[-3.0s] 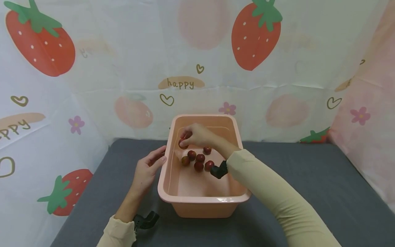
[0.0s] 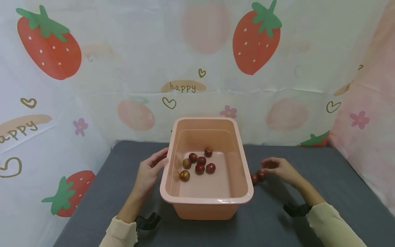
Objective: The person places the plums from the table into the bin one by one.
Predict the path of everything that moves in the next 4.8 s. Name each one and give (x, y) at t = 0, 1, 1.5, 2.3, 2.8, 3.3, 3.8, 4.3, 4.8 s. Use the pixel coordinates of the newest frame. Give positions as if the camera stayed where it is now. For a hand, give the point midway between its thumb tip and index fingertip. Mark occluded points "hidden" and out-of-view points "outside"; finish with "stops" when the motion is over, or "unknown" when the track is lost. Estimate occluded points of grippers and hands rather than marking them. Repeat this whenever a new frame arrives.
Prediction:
red-yellow plum: (261, 175) (259, 175) (262, 172) (267, 161) (266, 149) (262, 135) (256, 119) (241, 107) (225, 101)
right hand: (254, 164) (251, 171) (254, 167) (259, 157) (259, 145) (256, 132) (250, 118) (236, 106) (221, 101)

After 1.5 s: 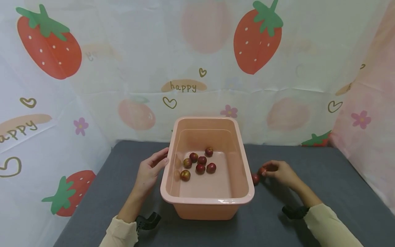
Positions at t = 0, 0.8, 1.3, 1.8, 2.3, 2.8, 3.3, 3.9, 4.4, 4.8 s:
red-yellow plum: (262, 172) (267, 161) (267, 149) (263, 134) (257, 118) (242, 106) (226, 100) (205, 111) (196, 115) (194, 121)
right hand: (255, 167) (260, 157) (260, 145) (257, 132) (251, 117) (237, 106) (222, 101) (202, 110) (194, 114) (192, 120)

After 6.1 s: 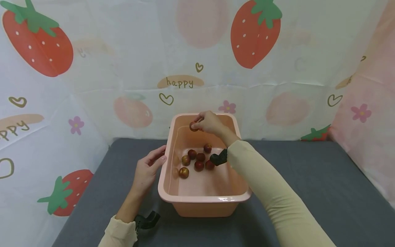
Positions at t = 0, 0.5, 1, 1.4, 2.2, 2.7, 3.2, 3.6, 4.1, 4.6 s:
red-yellow plum: (194, 126) (198, 150) stops
dark red plum: (255, 175) (255, 175) (255, 175) (255, 175) (255, 175) (255, 175) (254, 175) (254, 175) (254, 171) (256, 164)
right hand: (191, 125) (192, 126) (193, 115) (212, 105) (245, 143) (247, 165) (246, 171) (246, 172) (247, 167) (249, 160)

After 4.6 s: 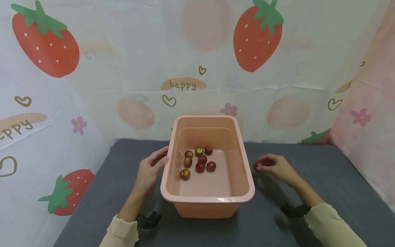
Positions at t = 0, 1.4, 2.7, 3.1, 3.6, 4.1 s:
dark red plum: (258, 166) (258, 133) (237, 115) (227, 112) (210, 112) (208, 124)
right hand: (250, 162) (251, 131) (230, 115) (220, 112) (205, 112) (202, 123)

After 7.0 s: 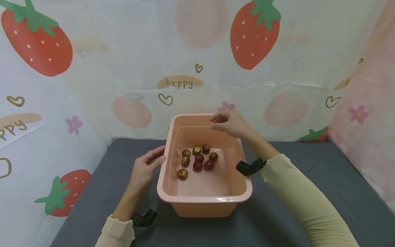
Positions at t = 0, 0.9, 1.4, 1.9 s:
right hand: (207, 123) (255, 128) (258, 141) (256, 147)

